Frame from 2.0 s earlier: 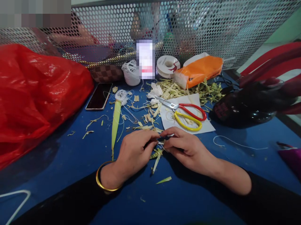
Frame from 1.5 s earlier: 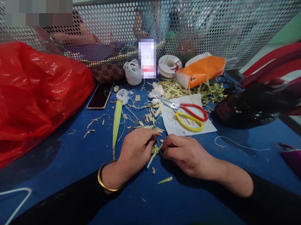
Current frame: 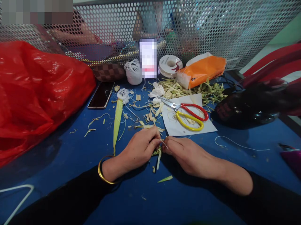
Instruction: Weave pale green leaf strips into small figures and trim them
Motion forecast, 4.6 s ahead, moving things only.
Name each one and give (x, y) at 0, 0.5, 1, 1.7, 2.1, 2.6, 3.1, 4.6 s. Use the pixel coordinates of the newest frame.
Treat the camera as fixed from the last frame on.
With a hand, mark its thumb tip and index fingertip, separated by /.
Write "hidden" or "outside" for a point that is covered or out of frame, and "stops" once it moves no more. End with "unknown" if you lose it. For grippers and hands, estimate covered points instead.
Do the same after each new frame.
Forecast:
woven pale green leaf figure: (158, 151) (158, 150) (159, 152) (162, 148) (161, 150) (160, 150) (162, 149) (161, 158)
left hand: (159, 139)/(158, 145) (159, 138)/(159, 144) (161, 143)/(166, 147) (163, 145)/(163, 149) (163, 144)/(162, 147) (162, 143)/(161, 146) (160, 144)/(161, 146) (166, 146)/(164, 147)
right hand: (171, 152)/(167, 156) (169, 148)/(169, 156) (168, 145)/(166, 149) (170, 140)/(164, 138) (169, 142)/(168, 146) (168, 151)/(167, 155) (171, 144)/(165, 137) (168, 141)/(165, 146)

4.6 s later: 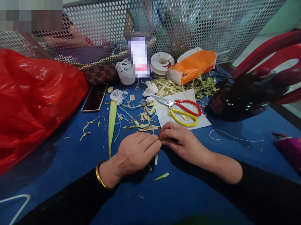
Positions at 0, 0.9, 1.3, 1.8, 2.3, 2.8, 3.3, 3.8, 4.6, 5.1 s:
woven pale green leaf figure: (156, 156) (160, 147) (160, 148) (162, 146) (161, 149) (157, 149) (154, 147) (158, 147) (160, 164) (157, 159)
left hand: (160, 145)/(159, 145) (159, 146)/(159, 145) (158, 146)/(159, 144) (158, 148)/(159, 151) (159, 147)/(159, 151) (157, 144)/(157, 146) (155, 138)/(154, 141) (148, 129)/(146, 135) (164, 153)/(162, 156) (162, 156)/(161, 163)
right hand: (163, 139)/(160, 144) (166, 137)/(165, 140) (164, 137)/(163, 142) (171, 126)/(171, 134) (171, 126)/(171, 133) (168, 127)/(166, 132) (160, 139)/(157, 142) (162, 135)/(164, 141) (162, 150)/(165, 152) (161, 143)/(163, 146)

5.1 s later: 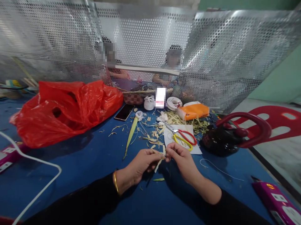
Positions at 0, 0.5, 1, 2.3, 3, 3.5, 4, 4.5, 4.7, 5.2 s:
woven pale green leaf figure: (162, 157) (159, 156) (151, 147) (146, 142) (141, 137) (143, 140) (143, 140) (137, 134) (129, 136) (132, 133)
scissors with red and yellow handles: (178, 134) (178, 134) (177, 134) (191, 136) (176, 157) (175, 156) (174, 157) (179, 148) (170, 152) (179, 144)
left hand: (165, 155)/(163, 161) (161, 155)/(159, 159) (154, 149)/(154, 152) (150, 141)/(147, 145) (147, 135)/(145, 138) (151, 139)/(149, 143) (150, 139)/(147, 144) (143, 128)/(142, 134) (135, 122)/(135, 127) (137, 125)/(137, 131)
right hand: (166, 147)/(167, 152) (165, 148)/(165, 153) (182, 140)/(181, 139) (187, 138)/(185, 138) (173, 161)/(166, 156) (170, 158)/(164, 156) (166, 161)/(164, 160) (173, 150)/(172, 143) (170, 156)/(164, 145) (179, 146)/(176, 139)

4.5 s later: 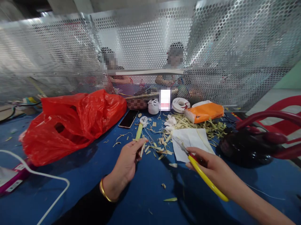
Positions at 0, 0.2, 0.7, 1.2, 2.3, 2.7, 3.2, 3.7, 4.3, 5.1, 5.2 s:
woven pale green leaf figure: (142, 146) (133, 149) (136, 145) (138, 145) (142, 146) (143, 146) (151, 149) (162, 161) (171, 170) (171, 174) (171, 175)
scissors with red and yellow handles: (192, 160) (181, 165) (191, 154) (183, 174) (177, 188) (191, 160) (202, 151) (195, 148) stops
left hand: (148, 138)/(147, 144) (139, 133)/(139, 137) (141, 135)/(142, 141) (144, 137)/(143, 143) (147, 139)/(145, 145) (148, 140)/(147, 146) (155, 147)/(154, 146) (166, 159)/(164, 158) (173, 171)/(170, 172) stops
right hand: (185, 163)/(183, 153) (182, 169)/(174, 155) (192, 156)/(188, 147) (187, 175)/(177, 164) (184, 196)/(170, 184) (193, 163)/(184, 153) (199, 152)/(192, 144) (181, 160)/(177, 155) (169, 174)/(173, 175) (167, 178)/(175, 180) (167, 179)/(175, 181)

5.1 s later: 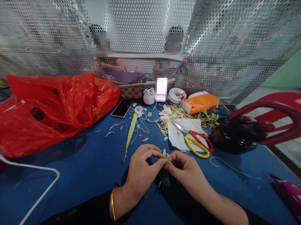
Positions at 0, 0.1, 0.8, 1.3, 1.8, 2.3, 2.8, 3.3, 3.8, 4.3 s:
woven pale green leaf figure: (166, 162) (166, 162) (167, 161) (164, 158) (161, 153) (160, 153) (158, 151) (161, 153) (160, 153) (158, 151)
left hand: (165, 159)/(165, 161) (166, 159)/(165, 161) (158, 145)/(157, 154) (164, 151)/(160, 153) (165, 152)/(164, 155) (167, 155)/(163, 154) (161, 149)/(157, 149) (163, 154)/(159, 154) (165, 155)/(162, 154) (163, 152)/(159, 151)
right hand: (162, 165)/(169, 167) (162, 166)/(169, 167) (164, 162)/(168, 164) (161, 168)/(165, 170) (166, 157)/(166, 169) (167, 158)/(171, 166) (169, 158)/(172, 165) (172, 155)/(170, 147) (168, 163)/(169, 175) (168, 164)/(171, 175)

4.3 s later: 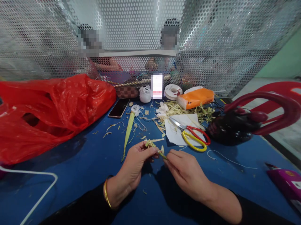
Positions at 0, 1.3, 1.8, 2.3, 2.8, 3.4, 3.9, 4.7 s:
woven pale green leaf figure: (155, 149) (156, 149) (157, 150) (157, 148) (159, 147) (156, 150) (157, 150) (168, 154)
left hand: (159, 149)/(156, 148) (164, 151)/(161, 154) (160, 147)/(161, 152) (157, 145)/(160, 148) (163, 152)/(160, 157) (163, 149)/(160, 155) (165, 150)/(163, 154) (171, 165)/(171, 168)
right hand: (166, 160)/(169, 171) (164, 158)/(167, 170) (164, 162)/(166, 172) (166, 158)/(164, 164) (170, 157)/(169, 159) (167, 152)/(164, 159) (163, 162)/(167, 172) (167, 152)/(169, 158)

